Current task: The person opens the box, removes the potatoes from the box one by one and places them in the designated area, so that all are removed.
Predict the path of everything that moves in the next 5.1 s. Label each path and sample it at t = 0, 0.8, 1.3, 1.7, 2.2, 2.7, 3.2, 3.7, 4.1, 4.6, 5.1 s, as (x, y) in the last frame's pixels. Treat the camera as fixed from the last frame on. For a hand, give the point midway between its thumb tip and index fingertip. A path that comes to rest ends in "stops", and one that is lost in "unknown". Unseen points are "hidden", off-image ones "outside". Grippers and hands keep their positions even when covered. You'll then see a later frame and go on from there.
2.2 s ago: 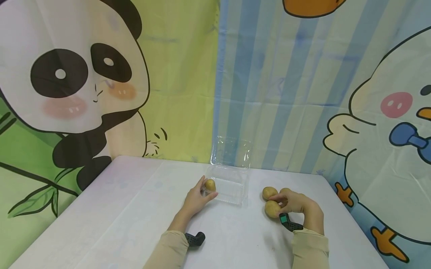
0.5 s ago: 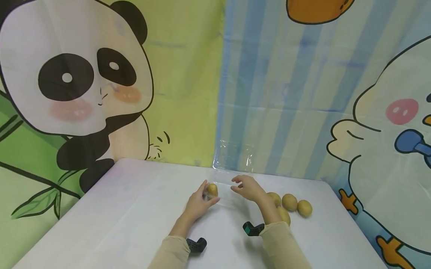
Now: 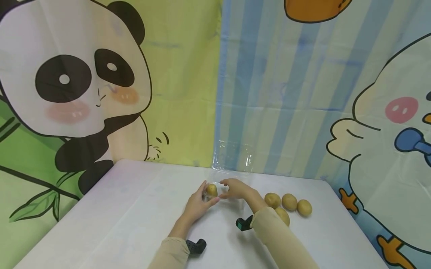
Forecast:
small yellow potato: (211, 191) (212, 189) (212, 190) (215, 192) (216, 194) (217, 193) (217, 192) (222, 182) (242, 172) (238, 175) (234, 175)
right hand: (218, 191) (211, 192) (208, 187) (211, 193) (215, 191) (214, 194) (214, 194) (219, 183) (238, 172) (236, 173) (232, 173)

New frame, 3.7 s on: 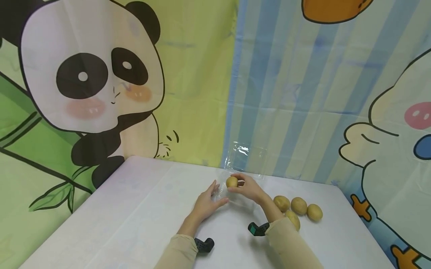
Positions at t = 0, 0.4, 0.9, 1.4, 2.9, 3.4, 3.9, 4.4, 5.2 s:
small yellow potato: (232, 182) (251, 173) (248, 176) (244, 175) (274, 189) (279, 190) (286, 192) (295, 194) (300, 206)
right hand: (228, 183) (247, 173) (245, 174) (241, 174) (271, 189) (276, 191) (283, 192) (293, 193) (298, 205)

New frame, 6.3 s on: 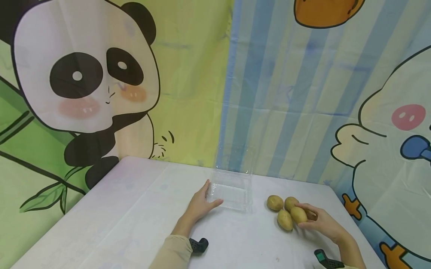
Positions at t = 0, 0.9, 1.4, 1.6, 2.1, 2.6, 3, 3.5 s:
right hand: (296, 214) (298, 218) (299, 220) (299, 222) stops

